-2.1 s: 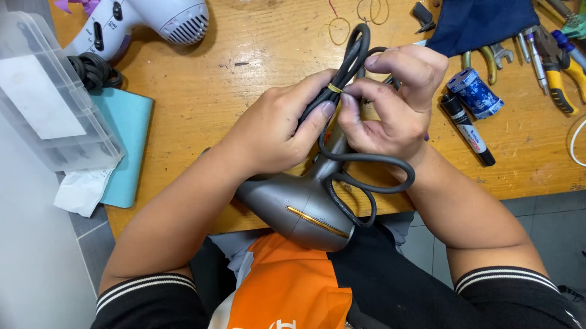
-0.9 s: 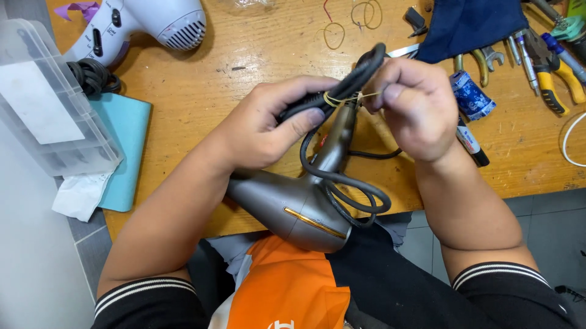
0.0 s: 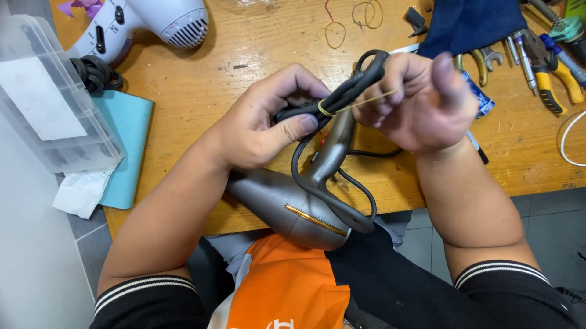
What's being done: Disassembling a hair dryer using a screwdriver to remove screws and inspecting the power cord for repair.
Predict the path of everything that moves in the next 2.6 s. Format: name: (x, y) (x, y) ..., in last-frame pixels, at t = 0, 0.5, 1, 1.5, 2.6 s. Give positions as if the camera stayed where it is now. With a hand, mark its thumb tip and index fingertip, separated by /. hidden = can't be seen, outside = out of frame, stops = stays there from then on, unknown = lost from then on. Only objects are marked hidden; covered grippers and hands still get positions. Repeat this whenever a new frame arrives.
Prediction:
yellow rubber band: (348, 105) (340, 108) (346, 89) (332, 93) hidden
left hand: (317, 120)/(326, 99) (324, 124)/(335, 106) (301, 103)/(313, 89) (320, 110)/(323, 94) (299, 70)/(297, 62)
right hand: (443, 58)/(398, 103) (469, 98)/(400, 31) (425, 82)/(391, 118) (399, 136)/(368, 57) (420, 0)/(413, 21)

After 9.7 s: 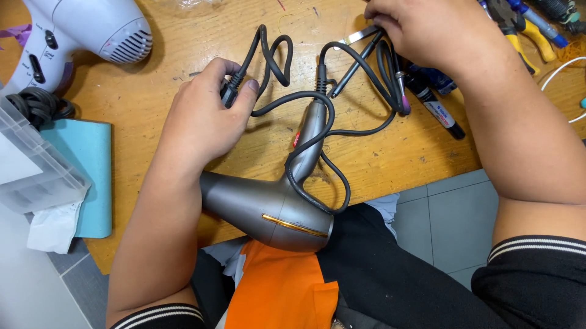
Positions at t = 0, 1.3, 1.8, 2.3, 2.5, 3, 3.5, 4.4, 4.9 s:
navy blue cloth: (443, 4) (443, 4) (314, 7) (190, 10) (169, 66) stops
gray precision screwdriver: (357, 62) hidden hidden hidden (185, 3) (495, 18) (516, 23) hidden hidden
blue patterned cylinder: (440, 82) (440, 82) (440, 82) (440, 82) (440, 82) (440, 82) (471, 30) hidden hidden
black marker pen: (437, 108) (437, 108) (437, 108) (437, 108) (437, 108) (437, 108) (464, 62) hidden hidden
left hand: (252, 84)/(239, 79) (252, 89)/(241, 83) (246, 91)/(240, 80) (258, 96)/(252, 86) (254, 95)/(254, 85) (255, 96)/(249, 92) (256, 96)/(250, 92) (254, 95)/(253, 85) (252, 96)/(251, 86)

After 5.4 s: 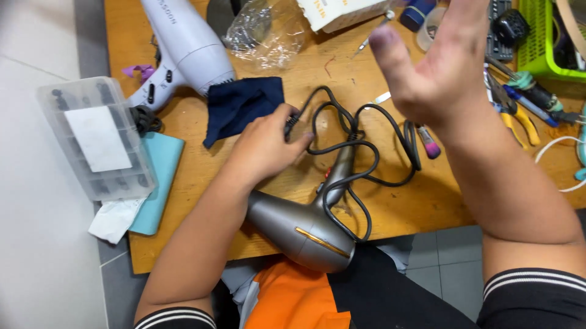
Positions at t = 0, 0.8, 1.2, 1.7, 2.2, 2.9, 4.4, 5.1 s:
gray precision screwdriver: hidden (441, 113) (441, 113) (441, 113) (441, 113) (441, 113) (441, 113) (469, 119)
left hand: (310, 136)/(299, 118) (269, 169)/(268, 153) (285, 155)/(286, 134) (313, 287)/(316, 230) (303, 252)/(331, 233) (313, 248)/(325, 232) (293, 250)/(301, 230) (302, 252)/(293, 229)

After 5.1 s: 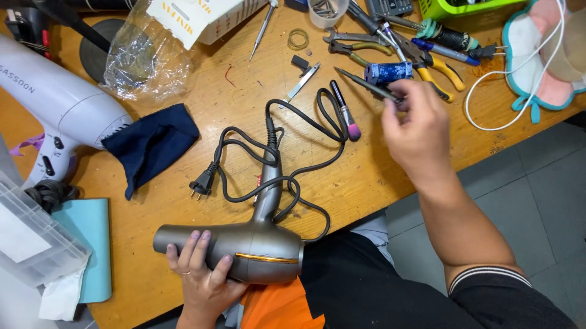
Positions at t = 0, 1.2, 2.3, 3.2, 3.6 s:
gray hair dryer with cord: (247, 245) (224, 256) (136, 236) (137, 220) (148, 209)
gray precision screwdriver: (371, 87) hidden (348, 106) hidden hidden
left hand: (259, 265)/(229, 252) (235, 294)/(180, 241) (170, 284)/(132, 218) (128, 294)/(113, 278) (242, 293)/(235, 280)
right hand: (391, 98)/(395, 85) (345, 125)/(345, 90) (326, 131)/(312, 124) (294, 218)/(281, 183) (292, 221)/(281, 192)

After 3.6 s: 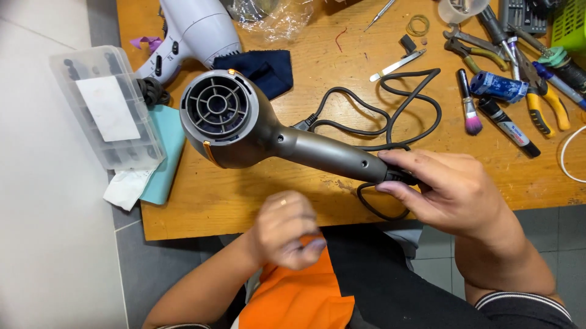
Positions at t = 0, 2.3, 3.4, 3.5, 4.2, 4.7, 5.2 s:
gray hair dryer with cord: (258, 130) (271, 140) (265, 147) (268, 154) (239, 161) (232, 163) (243, 157)
gray precision screwdriver: hidden (443, 21) (487, 145) (456, 153) (356, 176) (362, 186) (373, 169)
left hand: (318, 236)/(307, 224) (346, 180)/(356, 143) (349, 179)/(359, 143) (349, 174)/(357, 139) (303, 146)/(298, 128) (297, 141)/(298, 123) (309, 131)/(308, 117)
right hand: (380, 189)/(383, 157) outside (493, 154)/(467, 141) (455, 162)/(435, 142) (346, 187)/(358, 176) (361, 199)/(368, 191) (369, 172)/(379, 169)

